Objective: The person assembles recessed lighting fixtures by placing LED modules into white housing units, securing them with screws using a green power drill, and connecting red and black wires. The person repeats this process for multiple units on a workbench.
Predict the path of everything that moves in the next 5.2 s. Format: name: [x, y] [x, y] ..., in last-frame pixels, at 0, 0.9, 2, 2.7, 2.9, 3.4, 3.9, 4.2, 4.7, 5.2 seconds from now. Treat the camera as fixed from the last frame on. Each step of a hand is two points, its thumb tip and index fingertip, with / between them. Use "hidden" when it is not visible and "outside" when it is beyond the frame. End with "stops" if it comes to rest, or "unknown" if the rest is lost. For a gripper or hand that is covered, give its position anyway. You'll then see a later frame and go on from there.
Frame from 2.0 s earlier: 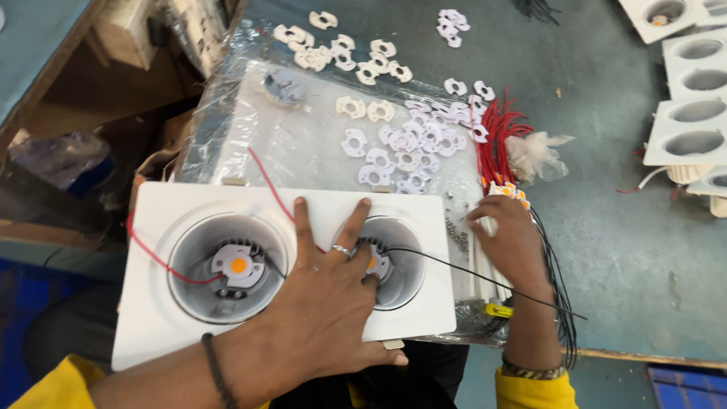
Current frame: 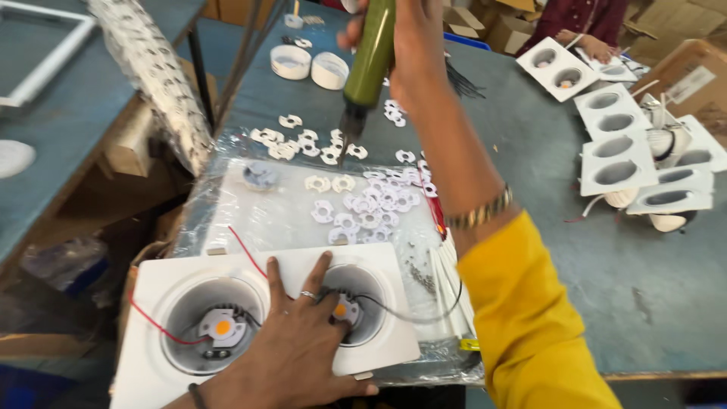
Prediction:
white twin-socket light housing: [270, 324] [272, 300] [275, 325] [263, 323] [266, 325] [262, 312] [261, 314] [260, 316] [266, 307] [270, 299]
green power drill: [373, 51] [491, 218] [564, 107] hidden hidden hidden [446, 148] [460, 78] [447, 192] [429, 226]
left hand: [370, 394]/[334, 327] [374, 377]/[330, 321] [379, 388]/[347, 318] [316, 398]/[312, 312] [312, 393]/[302, 313] [306, 383]/[299, 307] [305, 383]/[299, 309] [303, 378]/[295, 308] [306, 365]/[296, 302] [313, 353]/[304, 295]
right hand: outside [536, 251]/[439, 214] [445, 234]/[438, 225] [411, 262]/[414, 259] [420, 248]/[427, 249] [335, 306]/[334, 301] [371, 266]/[371, 244] [421, 87]/[432, 76] [499, 168]/[443, 154] [506, 252]/[416, 238]

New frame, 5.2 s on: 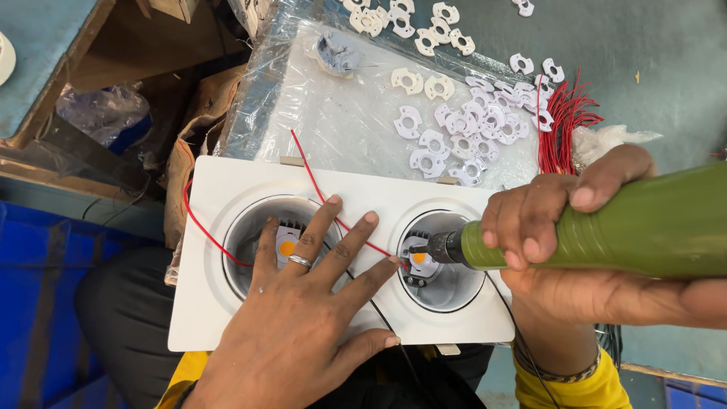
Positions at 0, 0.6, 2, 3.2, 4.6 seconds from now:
white twin-socket light housing: [346, 258] [339, 256] [347, 272] [342, 279] [323, 278]
green power drill: [613, 225] [601, 245] hidden outside [676, 278]
left hand: [396, 343]/[391, 263] [394, 341]/[390, 264] [468, 218]/[444, 174] [451, 223]/[426, 176] [453, 211]/[423, 172]
right hand: outside/[580, 233] outside/[566, 251] [709, 225]/outside outside outside/[662, 234]

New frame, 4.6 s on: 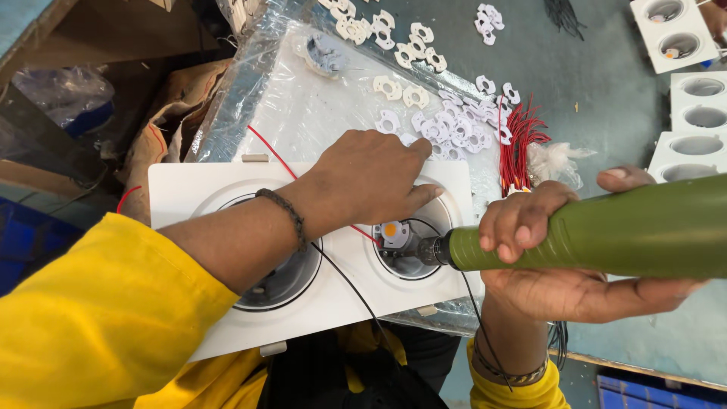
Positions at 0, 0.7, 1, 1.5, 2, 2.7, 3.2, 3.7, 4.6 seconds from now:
white twin-socket light housing: [316, 252] [320, 253] [320, 254] [322, 254] [320, 257] [349, 243] [408, 231] [404, 228] [403, 235]
green power drill: [602, 233] [614, 254] [610, 253] [599, 263] [595, 271] outside [570, 247] [531, 240] [525, 265]
left hand: [435, 193]/[408, 161] [437, 195]/[409, 165] [439, 195]/[409, 164] [440, 194]/[411, 163] [439, 201]/[411, 166] [443, 177]/[411, 138] [409, 190]/[365, 169] [400, 186]/[362, 176] [400, 192]/[358, 179]
right hand: [709, 297]/[593, 203] [712, 326]/[605, 215] [702, 320]/[591, 217] [710, 339]/[607, 227] [668, 341]/[568, 236] outside [688, 326]/[568, 208] [669, 321]/[535, 218] [689, 354]/[550, 226]

